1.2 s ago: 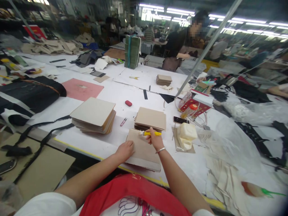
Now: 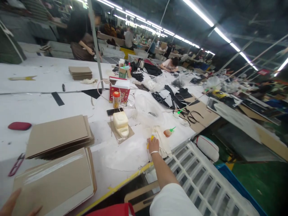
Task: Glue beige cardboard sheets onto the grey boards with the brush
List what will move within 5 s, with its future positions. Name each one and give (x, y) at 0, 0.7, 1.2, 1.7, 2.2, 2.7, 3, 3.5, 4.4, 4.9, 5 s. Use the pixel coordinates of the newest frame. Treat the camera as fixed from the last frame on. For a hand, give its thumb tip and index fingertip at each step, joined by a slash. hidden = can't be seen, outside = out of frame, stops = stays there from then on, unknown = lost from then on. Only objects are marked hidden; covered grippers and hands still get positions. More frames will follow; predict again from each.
yellow glue brush: (150, 142) (93, 166) (77, 152) (73, 153) (74, 152) (61, 159) (24, 189) (81, 173) (17, 173) (78, 147) (74, 159)
cream fabric strip: hidden (66, 180) (27, 178) (34, 170) (36, 169) outside outside hidden hidden hidden hidden
grey board: outside outside outside outside outside outside outside (48, 187) (46, 193) stops
right hand: (150, 142)/(149, 140) (79, 176)/(84, 167) (67, 157)/(71, 150) (68, 154)/(70, 148) (68, 153)/(70, 147) (50, 161)/(58, 148) (1, 202)/(12, 188) (75, 178)/(77, 174) outside/(6, 184) (70, 148)/(74, 150) (64, 163)/(67, 159)

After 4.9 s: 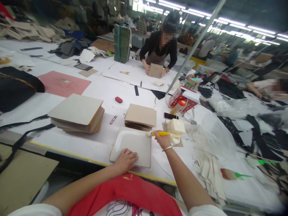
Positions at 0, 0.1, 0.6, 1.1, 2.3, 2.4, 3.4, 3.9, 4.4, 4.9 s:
yellow glue brush: (158, 134) (157, 140) (171, 167) (197, 169) (144, 120) (144, 119) (159, 120) (162, 124) (160, 136) (158, 152)
beige cardboard sheet: (141, 115) (141, 115) (141, 115) (141, 115) (143, 114) (143, 114) (144, 114) (144, 109) (127, 111) (136, 144)
left hand: (135, 166)/(138, 159) (135, 166)/(138, 159) (135, 165)/(139, 160) (134, 165)/(140, 162) (130, 116)/(129, 117) (129, 116)/(129, 117) (141, 125)/(143, 119) (140, 117)/(141, 116) (130, 122)/(127, 122) (119, 143)/(117, 149)
right hand: (155, 132)/(154, 133) (153, 139)/(151, 137) (167, 163)/(163, 159) (194, 166)/(195, 165) (141, 124)/(142, 119) (141, 123)/(142, 119) (158, 123)/(157, 119) (159, 123)/(159, 121) unknown

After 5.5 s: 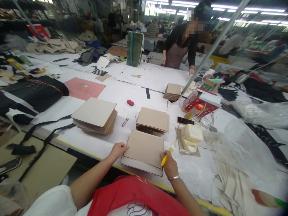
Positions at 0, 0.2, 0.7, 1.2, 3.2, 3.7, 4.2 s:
yellow glue brush: (166, 158) (165, 157) (165, 157) (164, 156) (217, 190) (217, 190) (236, 192)
right hand: (162, 155)/(163, 155) (163, 155)/(164, 155) (162, 155)/(164, 154) (160, 155)/(163, 154) (218, 187)/(216, 182) (220, 192)/(217, 187) (225, 184)/(228, 183)

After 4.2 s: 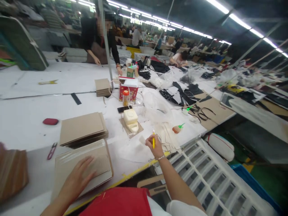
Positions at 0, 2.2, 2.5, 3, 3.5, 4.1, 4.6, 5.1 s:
yellow glue brush: (153, 141) (196, 174) (147, 154) (91, 149) (92, 143) (94, 143) (119, 136) (123, 131)
cream fabric strip: (143, 141) (180, 174) (125, 158) (69, 158) (74, 151) stops
right hand: (147, 141)/(149, 139) (173, 161)/(174, 158) (140, 148)/(144, 147) (94, 146)/(97, 143) (95, 142)/(97, 139) (97, 142)/(99, 139) (117, 135)/(121, 130) unknown

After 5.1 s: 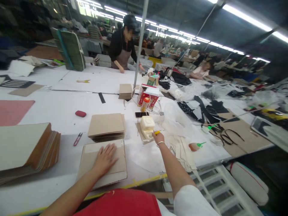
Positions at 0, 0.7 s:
yellow glue brush: (146, 137) (151, 132)
left hand: (118, 157)/(118, 147) (107, 155)/(105, 145)

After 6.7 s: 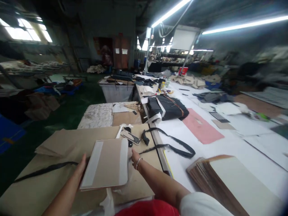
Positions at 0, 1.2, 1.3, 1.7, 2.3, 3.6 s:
grey board: (248, 189) (248, 189) (248, 189) (249, 192) outside outside

